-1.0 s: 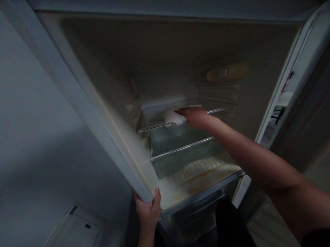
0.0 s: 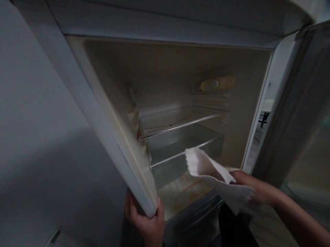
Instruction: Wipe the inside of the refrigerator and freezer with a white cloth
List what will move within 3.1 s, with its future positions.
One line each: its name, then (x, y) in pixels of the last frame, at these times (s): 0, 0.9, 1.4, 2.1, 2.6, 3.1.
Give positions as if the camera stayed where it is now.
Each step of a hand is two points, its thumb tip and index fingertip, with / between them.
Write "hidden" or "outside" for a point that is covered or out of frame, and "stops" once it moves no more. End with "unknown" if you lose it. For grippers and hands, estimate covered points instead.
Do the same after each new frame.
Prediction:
white cloth: (219, 178) (264, 230) (268, 237) (245, 230) (236, 231) (233, 221)
left hand: (160, 201)/(141, 199) (241, 227)/(239, 196) (256, 233)/(264, 212) (236, 208)/(236, 209) (228, 209)/(226, 212) (240, 238)/(231, 225)
right hand: (227, 187)/(224, 183) (268, 230)/(253, 225) outside/(260, 245) (249, 224)/(239, 201) (241, 224)/(236, 211) (241, 210)/(236, 206)

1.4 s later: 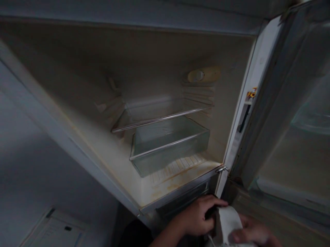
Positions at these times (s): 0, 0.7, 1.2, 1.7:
white cloth: (227, 226) (210, 219) (201, 220) (201, 211)
left hand: (216, 222)/(227, 205) (205, 200)/(205, 201) (197, 201)/(196, 203) (204, 225)/(200, 214)
right hand: (237, 244)/(221, 232) (216, 214)/(212, 194) (208, 213)/(207, 202) (210, 202)/(206, 198)

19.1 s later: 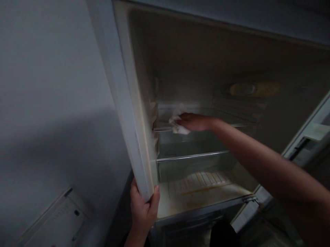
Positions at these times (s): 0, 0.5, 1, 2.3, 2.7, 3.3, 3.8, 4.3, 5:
white cloth: (178, 124) (197, 119) (262, 137) hidden hidden (223, 124) (173, 128) (230, 126) (243, 135)
left hand: (157, 187)/(141, 174) (157, 186)/(143, 174) (158, 186)/(144, 174) (153, 187)/(139, 179) (152, 188)/(136, 179) stops
right hand: (167, 125)/(168, 127) (203, 131)/(196, 124) (255, 138)/(252, 129) unknown

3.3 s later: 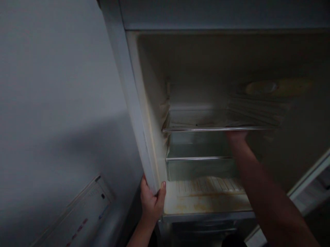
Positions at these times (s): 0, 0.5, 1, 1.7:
white cloth: (237, 126) (182, 129) (245, 128) (259, 138)
right hand: (246, 119)/(242, 119) (191, 113)/(180, 111) (254, 114)/(245, 106) (274, 134)/(267, 125)

